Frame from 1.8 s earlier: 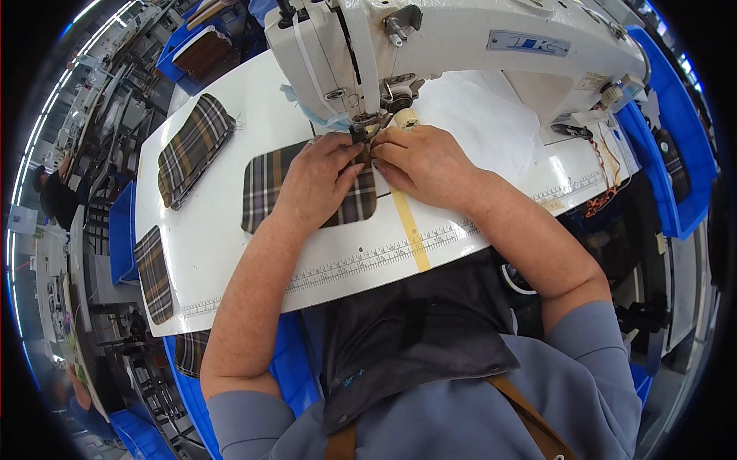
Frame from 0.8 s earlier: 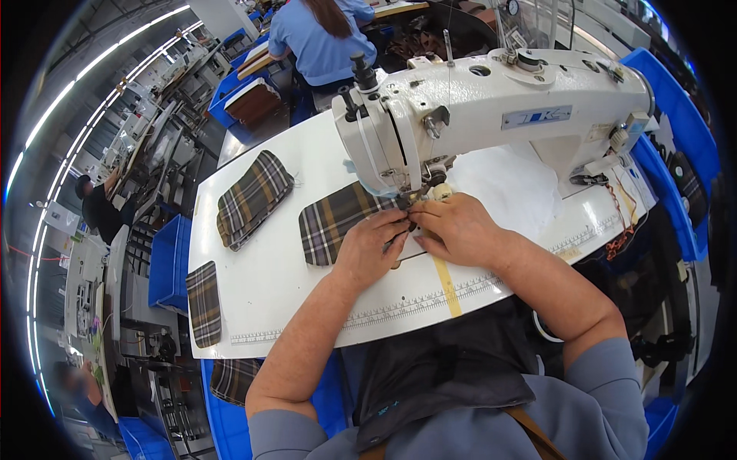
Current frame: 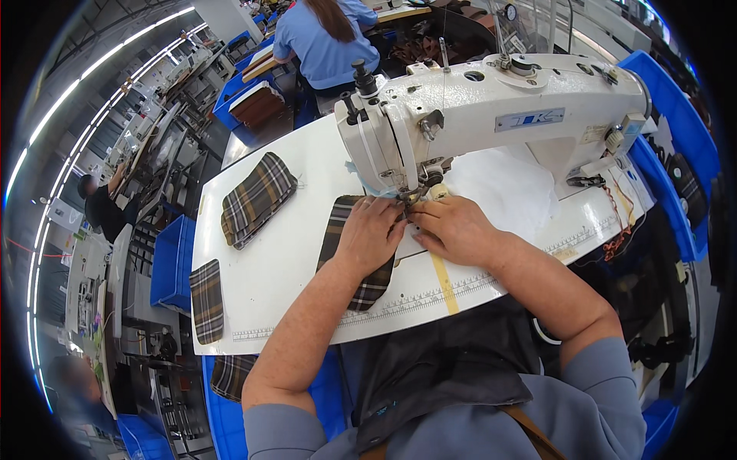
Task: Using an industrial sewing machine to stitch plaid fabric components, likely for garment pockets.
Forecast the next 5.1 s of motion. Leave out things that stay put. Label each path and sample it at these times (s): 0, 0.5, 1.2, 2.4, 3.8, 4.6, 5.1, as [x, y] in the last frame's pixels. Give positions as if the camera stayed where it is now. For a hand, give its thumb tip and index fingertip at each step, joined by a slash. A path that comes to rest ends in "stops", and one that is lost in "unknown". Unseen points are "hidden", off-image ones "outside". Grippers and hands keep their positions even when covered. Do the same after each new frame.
plaid fabric pocket piece: [355, 253] [383, 270] [387, 267] [362, 207] [366, 238] [334, 209] [330, 229]
left hand: [398, 223]/[398, 211] [402, 229]/[397, 209] [405, 226]/[397, 203] [396, 230]/[401, 217] [406, 245]/[399, 212] [396, 218]/[397, 204] [398, 255]/[371, 208]

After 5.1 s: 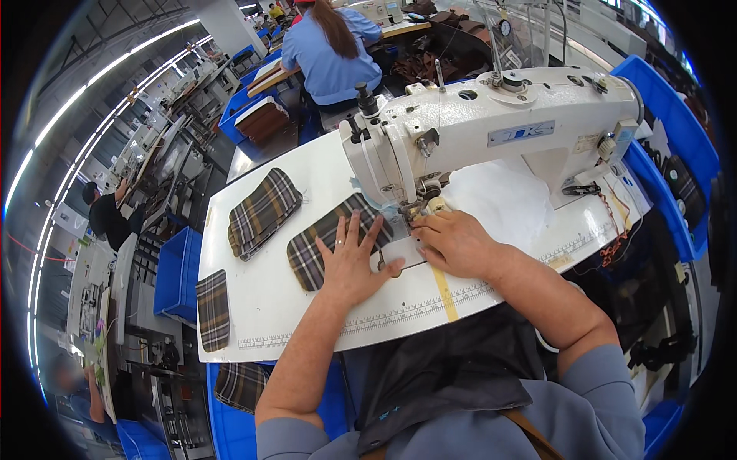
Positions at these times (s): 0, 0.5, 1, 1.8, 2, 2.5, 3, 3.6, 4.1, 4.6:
plaid fabric pocket piece: [336, 242] [338, 311] [262, 207] stops
white lining sheet: [500, 201] [500, 201] [500, 201] [498, 202] [497, 201] [493, 207] [492, 209] [494, 208] [493, 210] [500, 245]
left hand: [401, 268]/[375, 222] [328, 332]/[348, 310] [313, 232]/[296, 208] [382, 277]/[366, 243] [382, 278]/[367, 245] [473, 280]/[464, 237] [489, 270]/[474, 227] [486, 269]/[477, 228] [480, 268]/[473, 230] [474, 297]/[454, 210]
right hand: [424, 252]/[420, 238] [425, 251]/[420, 238] [423, 249]/[417, 236] [484, 238]/[488, 227] [490, 228]/[493, 224] [496, 212]/[499, 211] [488, 211]/[495, 184] [488, 207]/[500, 174] [490, 187]/[497, 155] [509, 273]/[505, 263]

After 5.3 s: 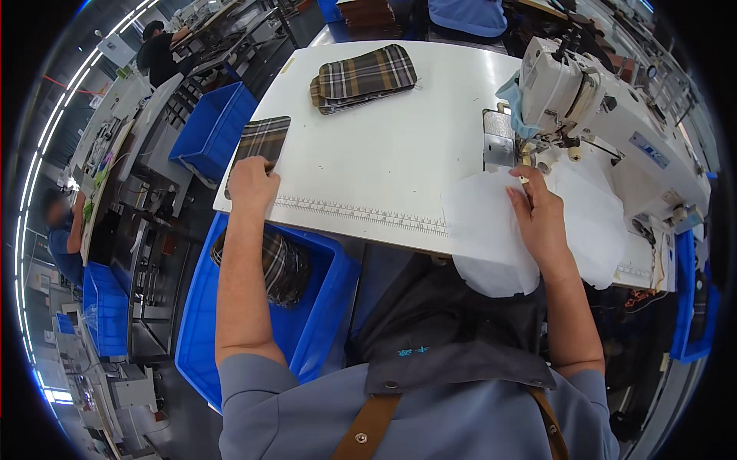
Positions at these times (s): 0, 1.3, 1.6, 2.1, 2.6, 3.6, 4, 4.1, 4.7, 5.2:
plaid fabric pocket piece: [260, 149] [515, 255] [516, 259] [524, 248] [523, 245] [487, 206] [484, 202] [485, 203] [512, 183] [519, 188]
white lining sheet: [493, 232] [502, 201] [501, 210] hidden hidden hidden hidden hidden hidden hidden
left hand: [276, 168]/[268, 163] [497, 217]/[492, 199] [493, 223]/[488, 212] [492, 212]/[483, 204] [494, 204]/[493, 192] [503, 151]/[492, 140] [500, 148]/[495, 128] [499, 148]/[494, 128] [496, 243]/[502, 223] [493, 237]/[499, 233]
right hand: [513, 191]/[518, 171] [504, 228]/[505, 226] [502, 234]/[504, 230] [511, 229]/[516, 233] [511, 225]/[516, 232] [520, 191]/[515, 184] [519, 188]/[517, 184] [518, 188]/[517, 183] [525, 202]/[522, 184] [507, 268]/[512, 249]

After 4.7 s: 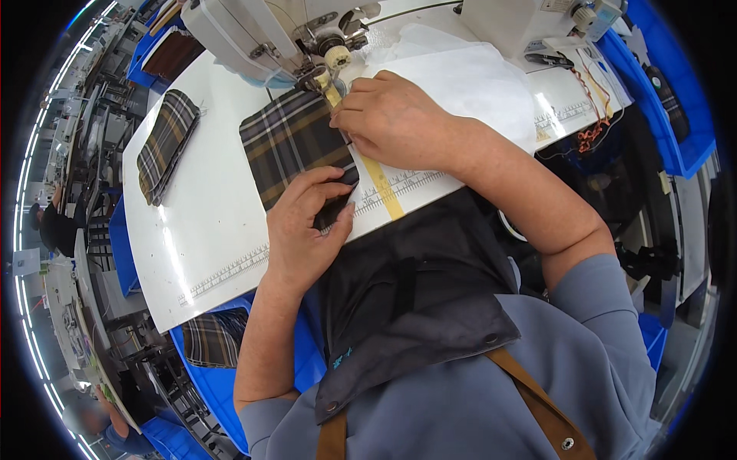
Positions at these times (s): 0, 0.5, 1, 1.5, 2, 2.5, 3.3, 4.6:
plaid fabric pocket piece: [297, 155] [301, 156] [300, 158] [299, 152] [297, 150] [286, 134] [279, 135] [297, 154]
left hand: [352, 210]/[343, 186] [344, 207]/[345, 200] [346, 213]/[348, 206] [336, 199]/[335, 192] [347, 205]/[346, 173] [293, 171]/[280, 163] [299, 176]/[304, 165] [344, 178]/[344, 142]
right hand: [360, 138]/[340, 125] [385, 225]/[372, 204] [382, 220]/[380, 202] [374, 191]/[366, 180] [378, 189]/[372, 180] [330, 157]/[324, 139] [347, 155]/[329, 146] [382, 197]/[372, 186]

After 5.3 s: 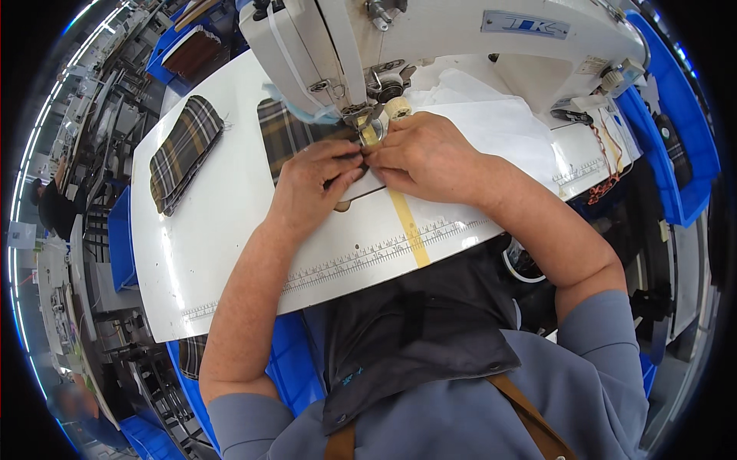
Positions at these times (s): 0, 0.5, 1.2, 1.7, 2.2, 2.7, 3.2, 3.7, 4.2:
plaid fabric pocket piece: [299, 140] [305, 186] [301, 173] [282, 156] [318, 205] [338, 215] [319, 170] [297, 133] [273, 141]
left hand: [353, 175]/[357, 159] [347, 160]/[350, 140] [353, 197]/[357, 163] [343, 164]/[353, 150] [347, 160]/[349, 139] [374, 178]/[350, 137] [368, 196]/[352, 152] [350, 170]/[354, 151] [334, 151]/[345, 134]
right hand: [386, 171]/[387, 166] [380, 161]/[372, 147] [382, 170]/[380, 159] [381, 168]/[371, 150] [380, 163]/[376, 152] [380, 165]/[370, 149] stops

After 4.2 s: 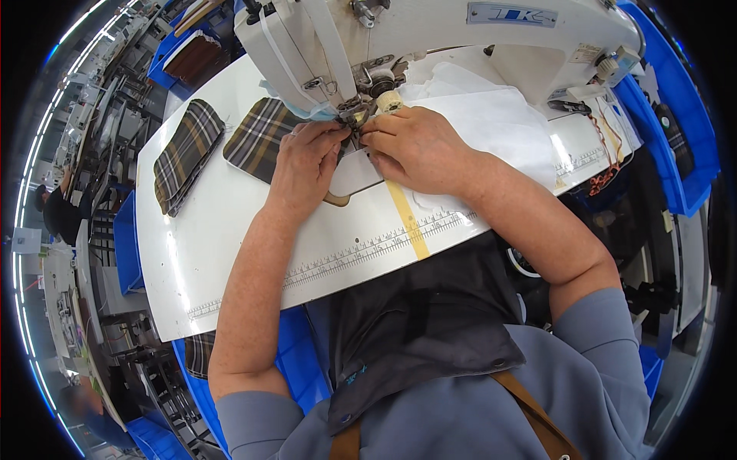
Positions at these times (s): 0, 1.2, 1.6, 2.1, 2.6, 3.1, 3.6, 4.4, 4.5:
plaid fabric pocket piece: [274, 140] [283, 160] [276, 146] [274, 147] [283, 241] [166, 138] [261, 192] [277, 230] [290, 216]
stack of plaid fabric pieces: [188, 158] [188, 158] [188, 158] [188, 158] [188, 158] [184, 149] [268, 195] [285, 204] [296, 197]
left hand: [335, 149]/[345, 132] [349, 156]/[348, 133] [352, 153]/[347, 129] [355, 163]/[327, 126] [321, 297]/[286, 242] [183, 158]/[175, 142] [301, 249]/[274, 208] [247, 242]/[209, 224] [265, 232]/[219, 210]
right hand: [380, 157]/[370, 143] [378, 156]/[367, 144] [379, 155]/[370, 139] [446, 187]/[433, 142] [430, 174]/[415, 137] [407, 210]/[396, 183] [383, 212]/[381, 176] [324, 218]/[324, 174] [324, 211]/[323, 159]

